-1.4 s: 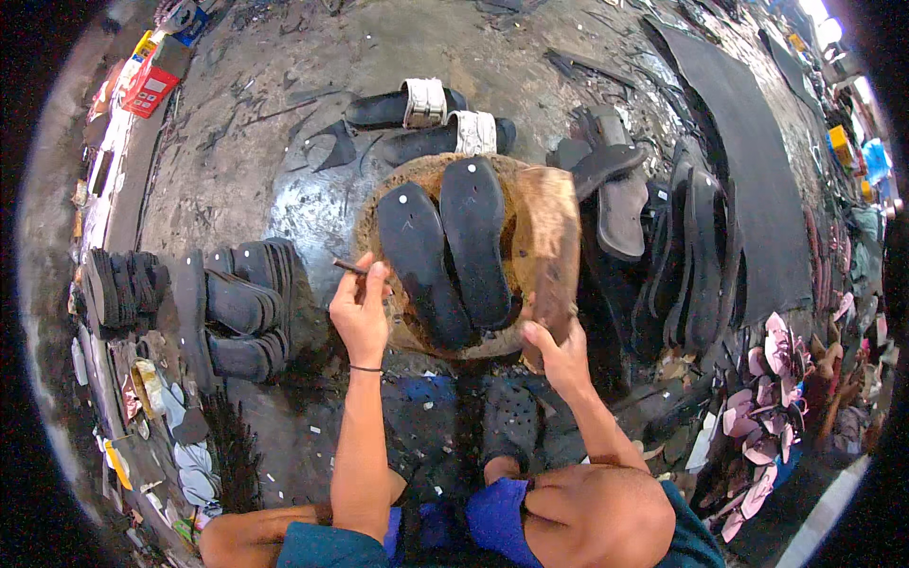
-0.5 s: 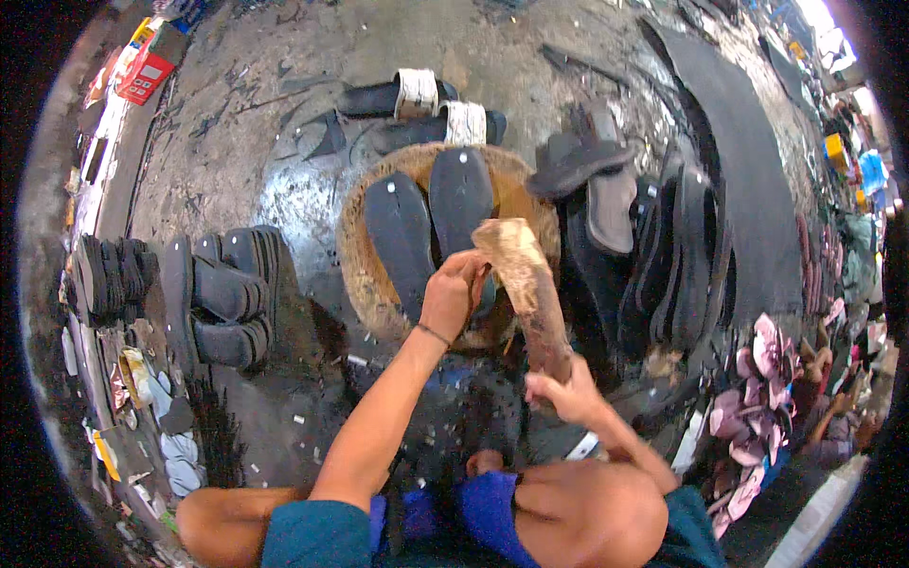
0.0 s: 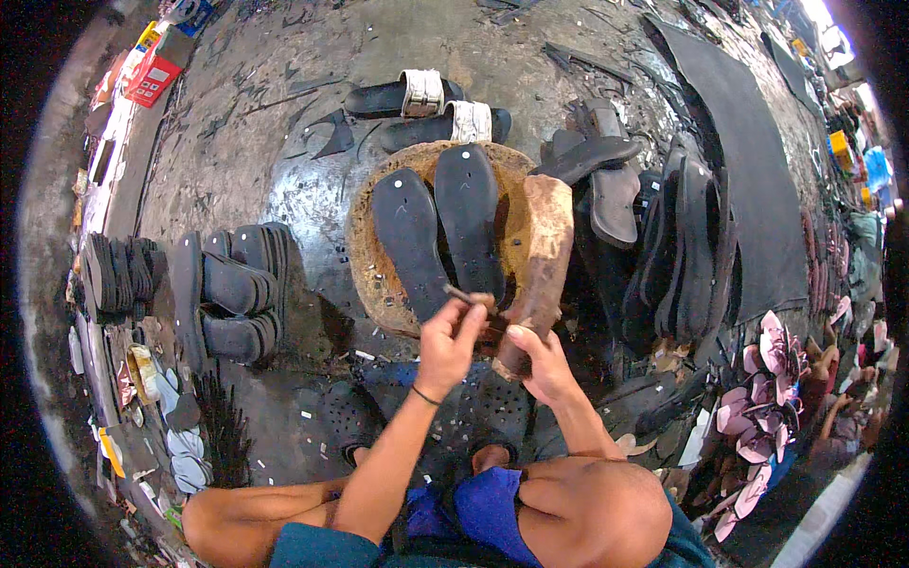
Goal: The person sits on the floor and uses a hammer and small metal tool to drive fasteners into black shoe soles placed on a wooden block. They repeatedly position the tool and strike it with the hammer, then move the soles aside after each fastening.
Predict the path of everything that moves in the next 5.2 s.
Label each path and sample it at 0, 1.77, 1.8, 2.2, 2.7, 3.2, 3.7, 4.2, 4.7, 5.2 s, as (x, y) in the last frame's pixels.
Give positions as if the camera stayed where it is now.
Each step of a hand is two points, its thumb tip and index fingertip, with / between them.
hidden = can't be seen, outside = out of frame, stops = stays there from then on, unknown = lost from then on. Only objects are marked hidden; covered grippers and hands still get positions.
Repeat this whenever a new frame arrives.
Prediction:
wooden club mallet: (541, 273) (522, 282) (520, 280) (665, 408) (492, 273) (492, 267) (432, 316) (585, 365) stops
small metal punch: (469, 300) (397, 273) (403, 270) (436, 265) (427, 319) (391, 277) (361, 273) (331, 269) hidden hidden
black shoe sole: (470, 220) (470, 220) (470, 220) (470, 220) (470, 220) (470, 220) (470, 220) (470, 220) (409, 236) (697, 241)
black shoe sole: (189, 298) (189, 298) (189, 298) (189, 298) (189, 298) (189, 298) (189, 298) (189, 298) (184, 283) (245, 267)
left hand: (481, 308)/(484, 296) (412, 271)/(413, 267) (414, 265)/(414, 261) (446, 271)/(437, 264) (444, 319)/(445, 314) (401, 275)/(401, 270) (420, 296)/(416, 285) (348, 267)/(359, 263) (202, 314)/(186, 316) (229, 279)/(213, 289)
right hand: (513, 327)/(506, 321) (507, 353)/(513, 340) (507, 356)/(514, 342) (600, 414)/(593, 315) (485, 337)/(481, 326) (493, 357)/(506, 331) (490, 376)/(483, 329) (580, 376)/(610, 345) (423, 331)/(426, 275) (513, 300)/(534, 237)

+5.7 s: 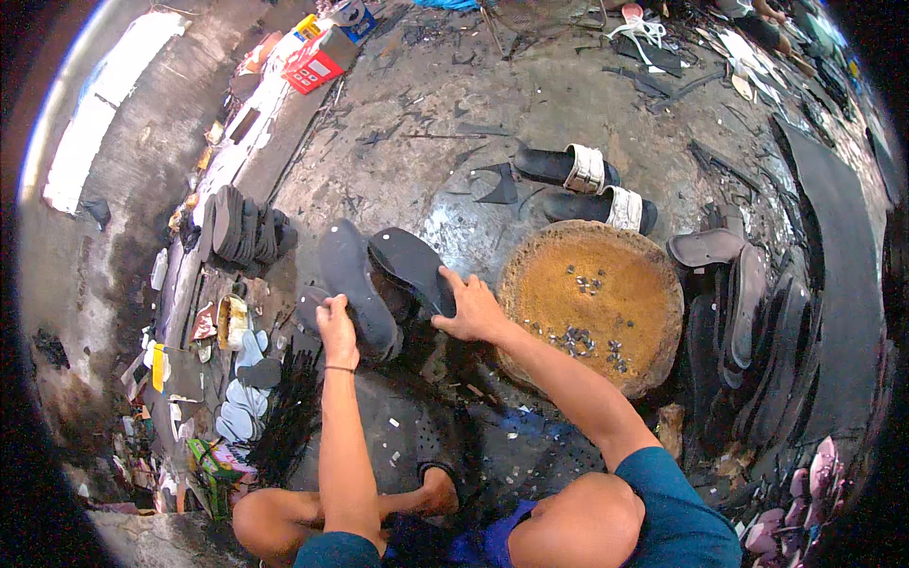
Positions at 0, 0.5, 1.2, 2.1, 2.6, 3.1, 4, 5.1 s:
wooden club mallet: (670, 433) (670, 433) (670, 433) (670, 433) (651, 466) (631, 359) (578, 312) (779, 296)
small metal punch: hidden (421, 332) (544, 352) (562, 370) (473, 302) (516, 266) (510, 304) (568, 256)
black shoe sole: (416, 270) (563, 295) (623, 317) (639, 317) stops
black shoe sole: (355, 284) (461, 304) (569, 314) (587, 311) stops
black shoe sole: (357, 291) (457, 310) (508, 315) (533, 315) stops
left hand: (341, 294)/(339, 301) (448, 336)/(443, 337) (562, 370)/(545, 350) (574, 375)/(578, 365) (488, 303)/(484, 292) (531, 268)/(527, 266) (527, 308)/(532, 317) (580, 266)/(575, 260)
right hand: (438, 321)/(447, 267) (555, 358)/(591, 316) (594, 370)/(637, 339) (604, 409)/(590, 415) (612, 508)/(656, 490) (603, 426)/(622, 408) (563, 359)/(566, 351) (681, 396)/(696, 333)

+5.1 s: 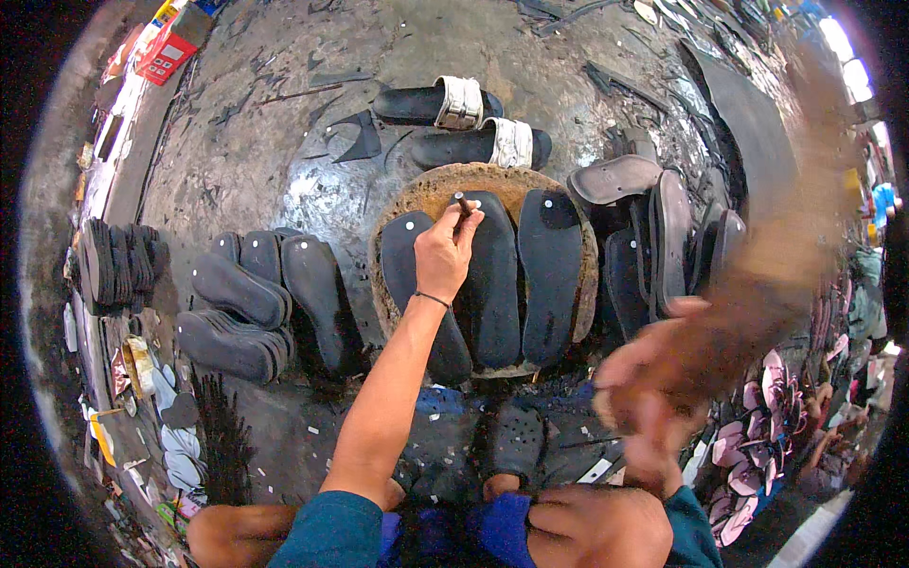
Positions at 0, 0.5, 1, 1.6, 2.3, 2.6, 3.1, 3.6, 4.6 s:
wooden club mallet: (760, 270) (527, 253) (615, 252) (823, 380) (603, 283) (606, 295) (630, 354) (590, 355) (723, 323)
small metal punch: (463, 204) (469, 208) (497, 234) (538, 204) (512, 256) (459, 292) (539, 275) (531, 273) (515, 271)
left hand: (479, 214)/(472, 207) (481, 210)/(470, 205) (515, 234)/(509, 222) (553, 214)/(547, 208) (531, 258)/(531, 266) (476, 291)/(475, 276) (556, 286)/(548, 277) (557, 315)/(557, 302) (531, 287)/(526, 279)
right hand: (637, 400)/(645, 305) (499, 302)/(507, 296) (583, 292)/(586, 291) (772, 401)/(763, 372) (564, 338)/(560, 326) (565, 350)/(582, 338) (572, 416)/(590, 402) (583, 426)/(585, 404) (630, 416)/(646, 384)

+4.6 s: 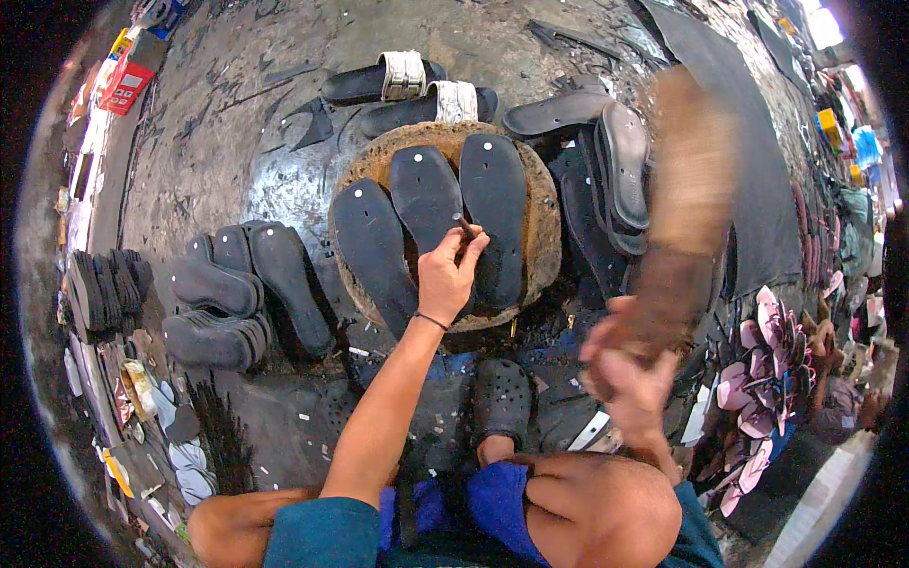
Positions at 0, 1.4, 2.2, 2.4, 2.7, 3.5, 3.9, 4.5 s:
wooden club mallet: (682, 234) (677, 243) (510, 269) (519, 269) (550, 243) (461, 288) (454, 251) (720, 319)
small metal punch: (464, 226) (430, 243) (454, 313) (385, 267) (404, 246) (339, 307) (404, 310) (386, 254)
left hand: (483, 239)/(478, 232) (451, 252)/(442, 247) (472, 319)/(469, 303) (394, 261)/(397, 257) (424, 251)/(416, 249) (344, 300)/(354, 299) (420, 307)/(418, 299) (404, 256)/(396, 254)
right hand: (597, 347)/(612, 313) (591, 371)/(601, 305) (488, 328)/(490, 317) (495, 342)/(505, 326) (526, 359)/(538, 326) (459, 351)/(458, 333) (447, 318)/(451, 300) (628, 395)/(608, 309)

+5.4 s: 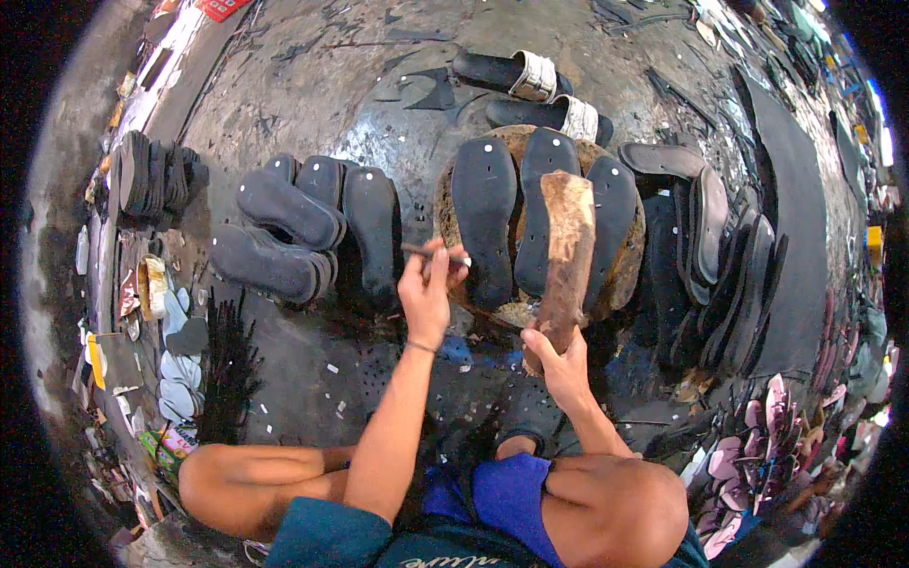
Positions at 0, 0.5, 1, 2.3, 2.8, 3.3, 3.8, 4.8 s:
wooden club mallet: (565, 267) (810, 373) (632, 360) (653, 389) stops
small metal punch: (432, 254) (460, 241) (437, 229) hidden hidden (433, 238) (463, 243) (529, 293)
black shoe sole: (608, 227) (608, 227) (608, 227) (597, 218) (782, 299) stops
black shoe sole: (538, 209) (538, 209) (538, 209) (595, 222) (769, 291) stops
black shoe sole: (486, 220) (486, 220) (486, 220) (588, 225) (757, 284) stops
black shoe sole: (288, 207) (288, 207) (288, 207) (284, 205) (292, 213) (500, 215) (612, 237) (605, 242)
black shoe sole: hidden hidden hidden hidden hidden (480, 213) (546, 227) (546, 227)
black shoe sole: hidden hidden hidden hidden hidden (470, 212) (477, 211) (487, 228)
left hand: (441, 251)/(443, 241) (472, 249)/(464, 240) (444, 220)/(452, 229) (329, 205)/(272, 212) (322, 221)/(282, 225) (491, 266)/(459, 239) (494, 262)/(457, 244) (542, 307)/(543, 285)
right hand: (527, 332)/(538, 318) (582, 353)/(587, 303) (583, 420)/(606, 402) (573, 317)/(619, 271) (716, 327)/(763, 309) (507, 289)/(517, 239) (578, 296)/(621, 271) (558, 319)/(547, 329)

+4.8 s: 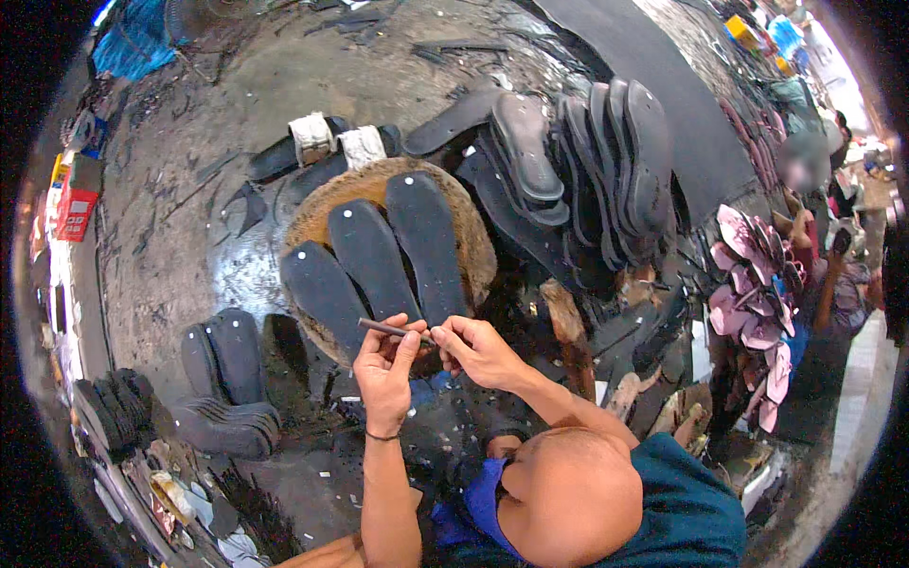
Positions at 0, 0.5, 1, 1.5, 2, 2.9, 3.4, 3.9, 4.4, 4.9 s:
wooden club mallet: (570, 337) (568, 349) (410, 291) (315, 302) (360, 251) (575, 291) (384, 242) (455, 173) (499, 221) (709, 257)
small metal punch: (393, 331) (278, 312) (292, 267) (320, 288) (355, 313) (359, 218) (314, 233) (356, 306) (380, 189) (419, 184)
left hand: (411, 335)/(403, 315) (284, 305)/(283, 299) (303, 260)/(302, 260) (326, 273)/(315, 267) (372, 310)/(369, 299) (369, 224)/(362, 220) (314, 222)/(336, 230) (364, 302)/(367, 301) (395, 184)/(393, 184) (429, 191)/(421, 186)
right hand: (440, 331)/(441, 344) (565, 398)/(588, 363) (451, 367)/(458, 345) (397, 357)/(395, 329) (384, 311)/(389, 300) (483, 324)/(517, 208) (401, 299)/(409, 297) (454, 238)/(472, 219) (493, 313)/(506, 288) (594, 297)/(631, 184)

